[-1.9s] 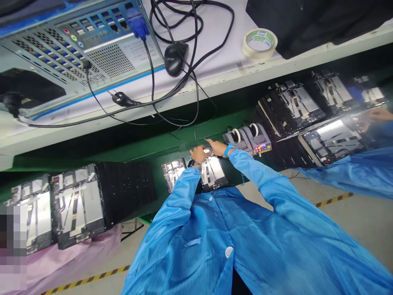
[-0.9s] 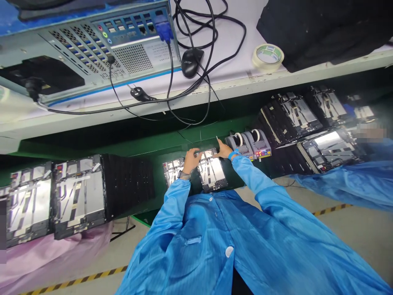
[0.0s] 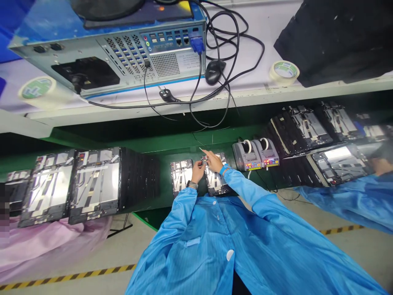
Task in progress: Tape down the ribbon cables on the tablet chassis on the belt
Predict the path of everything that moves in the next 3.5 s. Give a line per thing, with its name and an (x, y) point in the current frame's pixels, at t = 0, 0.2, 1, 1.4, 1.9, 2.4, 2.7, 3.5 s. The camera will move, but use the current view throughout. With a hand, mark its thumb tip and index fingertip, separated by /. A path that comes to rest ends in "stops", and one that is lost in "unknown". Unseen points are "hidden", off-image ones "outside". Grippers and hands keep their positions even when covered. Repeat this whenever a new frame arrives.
thin pick tool: (202, 150) (200, 153) (209, 165) (209, 165) (209, 165) (209, 165) stops
right hand: (209, 162)/(202, 151) (210, 162)/(201, 153) (211, 170)/(210, 164) (210, 168)/(207, 163) (211, 166)/(208, 164) (214, 164)/(208, 163) (214, 164)/(209, 164) (215, 168)/(210, 164)

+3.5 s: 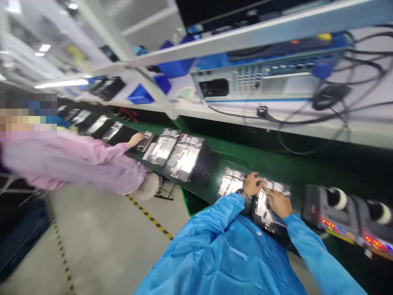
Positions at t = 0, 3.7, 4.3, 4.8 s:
strip of white tape: hidden (321, 233) (292, 213) (271, 197)
right hand: (269, 194)/(264, 187) (332, 235)/(330, 231) unknown

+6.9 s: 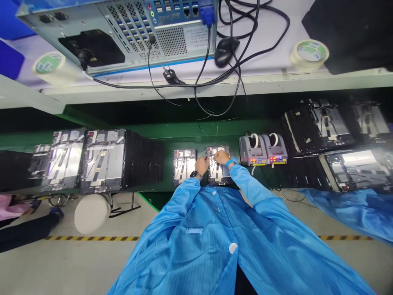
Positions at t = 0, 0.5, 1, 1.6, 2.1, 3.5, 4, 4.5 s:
strip of white tape: hidden hidden hidden hidden (273, 166) (273, 166) (275, 167) (235, 152)
left hand: (209, 158)/(208, 158) (210, 159)/(208, 158) (211, 160)/(209, 156) (223, 175)/(224, 165) (221, 175)/(223, 165) (217, 172)/(215, 161) (217, 172)/(214, 161) (229, 153)/(222, 144)
right hand: (214, 158)/(215, 159) (216, 160)/(215, 159) (220, 158)/(220, 160) (221, 158)/(221, 159) (220, 158)/(224, 159) (276, 169)/(276, 170) (277, 167)/(283, 169) (238, 156)/(243, 149)

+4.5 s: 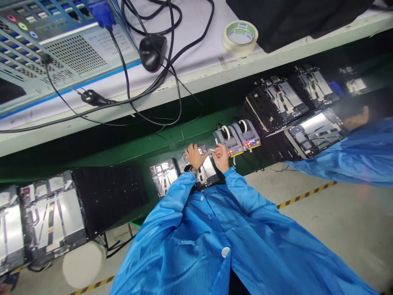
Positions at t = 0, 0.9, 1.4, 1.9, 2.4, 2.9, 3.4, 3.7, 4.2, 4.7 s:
thin pick tool: (216, 142) (203, 131) (200, 138) (202, 137) (205, 136) (206, 132) (186, 148) (183, 149) (184, 149) (190, 163)
strip of white tape: (211, 151) (199, 149) (199, 149) (199, 149) (199, 149) hidden hidden hidden hidden hidden
left hand: (206, 152)/(197, 145) (205, 152)/(198, 147) (205, 152)/(198, 147) (205, 153)/(198, 147) (204, 153)/(197, 147) (185, 158)/(182, 152) (188, 162)/(184, 157) (189, 161)/(185, 157) (190, 159)/(185, 157) (189, 160)/(181, 153)
right hand: (214, 153)/(217, 145) (207, 146)/(204, 132) (207, 152)/(201, 141) (205, 152)/(202, 139) (204, 155)/(204, 137) (204, 147)/(205, 134) (194, 158)/(187, 149) (192, 157)/(183, 149) (193, 158)/(184, 150) (191, 167)/(188, 160)

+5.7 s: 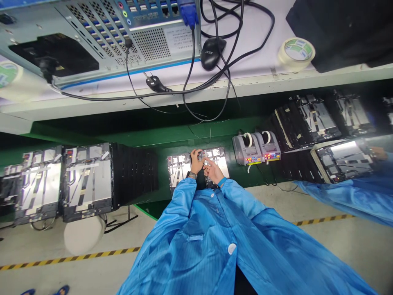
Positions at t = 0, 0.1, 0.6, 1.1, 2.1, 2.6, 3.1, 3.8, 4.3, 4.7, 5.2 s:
open tablet chassis: (216, 166) (216, 166) (216, 166) (216, 166) (216, 167) (197, 170) (180, 174) stops
strip of white tape: hidden hidden hidden hidden (249, 169) (249, 169) (249, 169) (253, 170) (206, 161) stops
left hand: (204, 159)/(202, 151) (204, 158)/(203, 152) (204, 158)/(205, 153) (204, 158)/(206, 154) (206, 159)/(201, 150) (192, 171)/(184, 167) (174, 178)/(167, 174) (204, 167)/(202, 164) (202, 165)/(203, 161) (202, 163)/(203, 161) (205, 163)/(205, 162)
right hand: (209, 161)/(205, 158) (209, 161)/(205, 158) (209, 161)/(205, 158) (210, 160)/(205, 160) (225, 169)/(230, 163) (207, 175)/(207, 167) (219, 175)/(217, 175) (251, 171)/(250, 172) (209, 162)/(208, 163) stops

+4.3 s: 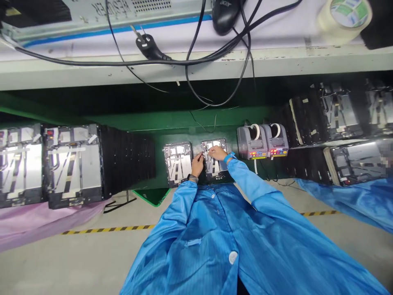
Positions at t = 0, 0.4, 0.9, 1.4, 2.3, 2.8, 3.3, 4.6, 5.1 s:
left hand: (202, 156)/(203, 152) (202, 153)/(204, 152) (205, 154)/(205, 153) (203, 154)/(202, 153) (221, 168)/(220, 157) (221, 168)/(220, 158) (221, 169)/(221, 160) (203, 153)/(202, 151) (203, 153)/(201, 152)
right hand: (209, 153)/(209, 154) (209, 153)/(210, 155) (209, 153)/(210, 155) (213, 151)/(214, 154) (217, 152)/(217, 152) (217, 152)/(217, 152) (208, 154)/(215, 151) (273, 162)/(273, 163) (273, 158)/(276, 161)

